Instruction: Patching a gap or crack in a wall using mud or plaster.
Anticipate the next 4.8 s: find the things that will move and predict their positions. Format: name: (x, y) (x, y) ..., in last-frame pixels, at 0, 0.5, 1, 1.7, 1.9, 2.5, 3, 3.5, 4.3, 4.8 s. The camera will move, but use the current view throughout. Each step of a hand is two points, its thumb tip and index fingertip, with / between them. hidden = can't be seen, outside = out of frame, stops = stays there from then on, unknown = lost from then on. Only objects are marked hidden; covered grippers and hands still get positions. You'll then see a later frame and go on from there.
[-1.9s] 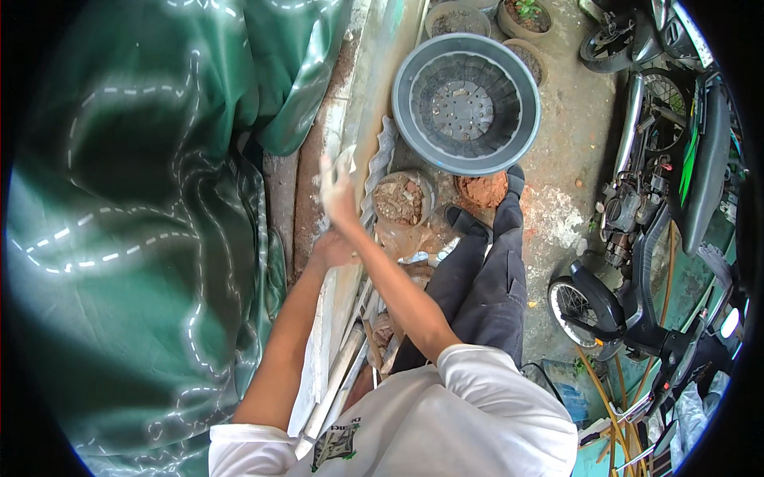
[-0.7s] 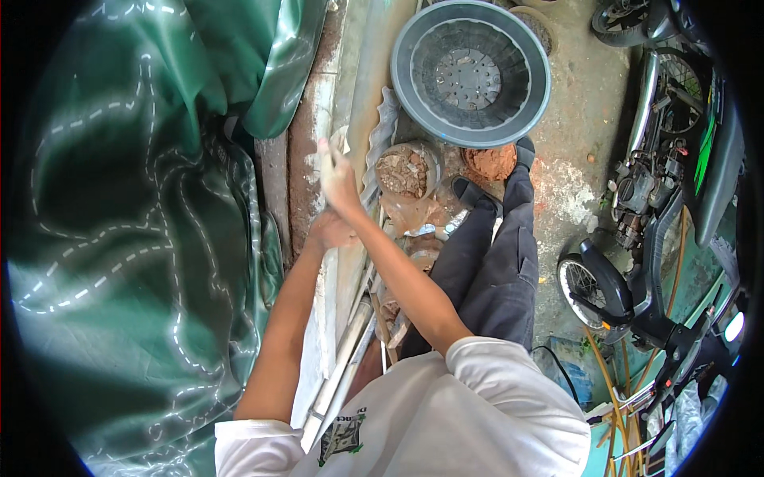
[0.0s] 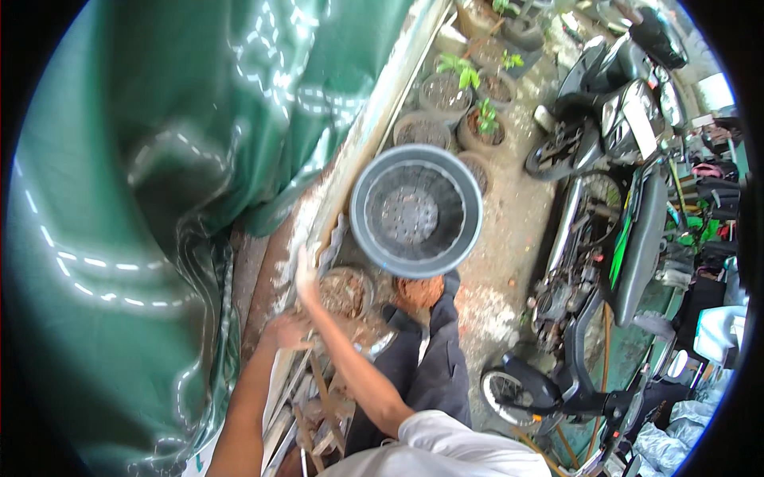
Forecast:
folded piece of sandpaper: (310, 254) (306, 264) (309, 255) (315, 242) (315, 237) (323, 230) (319, 226) (318, 226) (312, 232) (313, 246)
right hand: (301, 257)/(304, 250) (300, 261)/(295, 260) (305, 247)/(314, 239) (317, 221)/(304, 224) (303, 232)/(309, 235) (305, 232)/(299, 234) (303, 227)/(301, 226) (309, 219)/(307, 222) (301, 228)/(301, 229) (301, 236)/(304, 241)

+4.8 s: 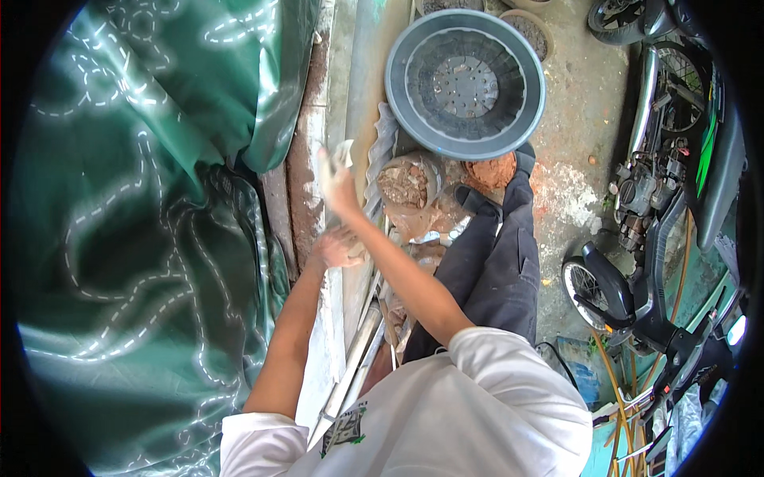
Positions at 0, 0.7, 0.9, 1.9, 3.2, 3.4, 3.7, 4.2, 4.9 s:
folded piece of sandpaper: (341, 155) (336, 173) (340, 174) (345, 167) (406, 165) (394, 173) (379, 175) (333, 162) (336, 172)
left hand: (359, 260)/(356, 233) (360, 258)/(358, 234) (360, 253)/(359, 228) (368, 243)/(365, 230) (331, 162)/(333, 152) (307, 152)/(308, 144) (305, 145)/(303, 130) (313, 147)/(307, 136) (312, 149)/(309, 140)
right hand: (321, 150)/(332, 151) (322, 173)/(313, 187) (328, 171)/(322, 187) (335, 168)/(338, 168) (410, 166)/(402, 168) (403, 172)/(398, 175) (387, 175)/(383, 172) (322, 171)/(328, 157) (327, 166)/(324, 172)

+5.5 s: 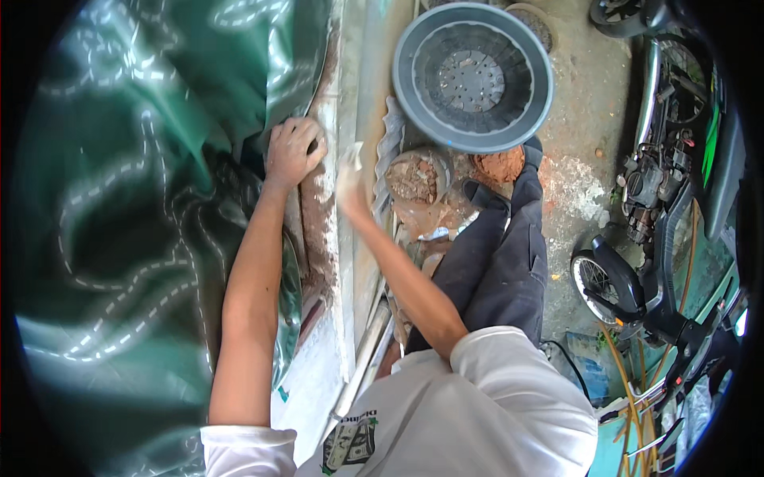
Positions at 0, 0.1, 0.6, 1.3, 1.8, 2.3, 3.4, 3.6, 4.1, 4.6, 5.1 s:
folded piece of sandpaper: (353, 157) (353, 156) (354, 156) (350, 129) (343, 134) (343, 126) (343, 114) (347, 110) (352, 125) (356, 152) (353, 169)
right hand: (346, 160)/(340, 169) (344, 164)/(337, 172) (336, 170)/(336, 167) (330, 150)/(332, 144) (337, 120)/(341, 116) (333, 140)/(335, 136) (335, 118)/(338, 111) (342, 115)/(342, 117) (339, 135)/(341, 131) (342, 164)/(339, 164) (338, 168)/(340, 174)

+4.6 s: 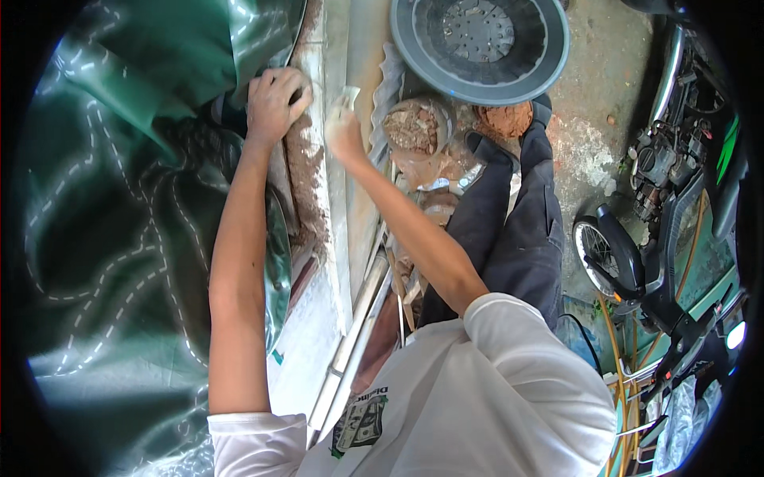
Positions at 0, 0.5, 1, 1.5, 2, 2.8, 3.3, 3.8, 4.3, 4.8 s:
folded piece of sandpaper: (347, 101) (344, 119) (342, 121) (342, 122) (347, 126) (342, 158) (338, 145) (334, 128) (342, 126) (341, 112)
right hand: (331, 115)/(329, 115) (327, 119)/(330, 125) (327, 122)/(327, 149) (330, 116)/(328, 126) (331, 128)/(332, 136) (343, 146)/(339, 153) (335, 134)/(331, 143) (331, 135)/(331, 121) (333, 123)/(328, 141) (338, 115)/(333, 101)

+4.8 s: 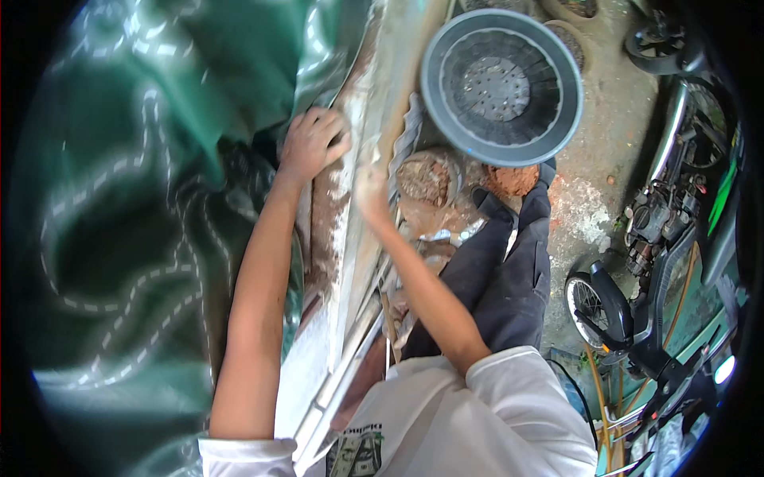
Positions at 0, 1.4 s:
folded piece of sandpaper: (371, 161) (368, 130)
right hand: (369, 163)/(365, 148) (358, 161)/(360, 129)

